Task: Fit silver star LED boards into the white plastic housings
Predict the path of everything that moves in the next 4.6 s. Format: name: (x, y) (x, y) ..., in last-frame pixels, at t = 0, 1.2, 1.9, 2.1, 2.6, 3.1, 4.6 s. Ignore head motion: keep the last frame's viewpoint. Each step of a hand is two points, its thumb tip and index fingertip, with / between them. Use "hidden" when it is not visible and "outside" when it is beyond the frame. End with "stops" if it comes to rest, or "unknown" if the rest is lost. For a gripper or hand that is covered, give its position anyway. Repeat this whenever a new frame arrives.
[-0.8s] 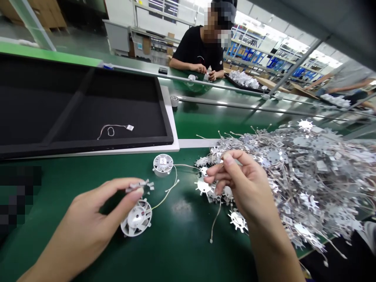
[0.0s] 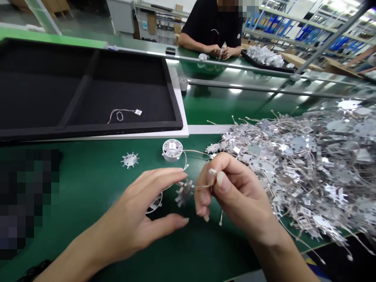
silver star LED board with wire: (184, 192) (156, 182) (166, 181) (163, 183) (160, 187) (161, 187) (161, 191)
left hand: (182, 213)/(185, 178) (158, 196)/(149, 172) (161, 186)/(159, 190) (162, 186)/(161, 169) (162, 190)/(164, 178) (161, 186)/(162, 174) (164, 189)/(164, 177)
right hand: (215, 171)/(213, 186) (174, 187)/(177, 191) (163, 194)/(167, 178) (167, 189)/(166, 178) (176, 183)/(167, 189) (160, 209)/(162, 178) (176, 185)/(168, 196)

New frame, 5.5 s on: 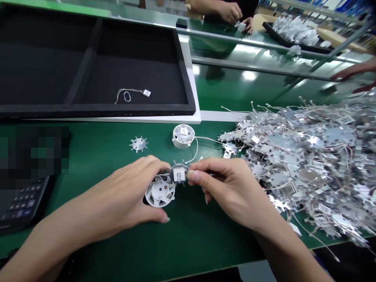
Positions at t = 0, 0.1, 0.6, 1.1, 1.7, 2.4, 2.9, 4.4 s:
silver star LED board with wire: (179, 173) (177, 176) (169, 180) (165, 180) (166, 181) (167, 182) (166, 182) (172, 175)
round white plastic housing: (160, 191) (163, 185) (163, 182) (164, 182) (166, 183) (167, 184) (166, 184) (172, 176)
left hand: (165, 212)/(166, 176) (167, 203)/(172, 171) (170, 193)/(169, 172) (163, 191)/(170, 172) (170, 198)/(172, 167) (173, 197)/(179, 178) (173, 200)/(179, 177) (172, 183)/(179, 156)
right hand: (187, 172)/(182, 182) (184, 176)/(177, 185) (178, 179)/(176, 187) (175, 180)/(175, 190) (179, 180)/(175, 181) (199, 175)/(187, 185) (199, 176)/(190, 186) (215, 152)/(204, 145)

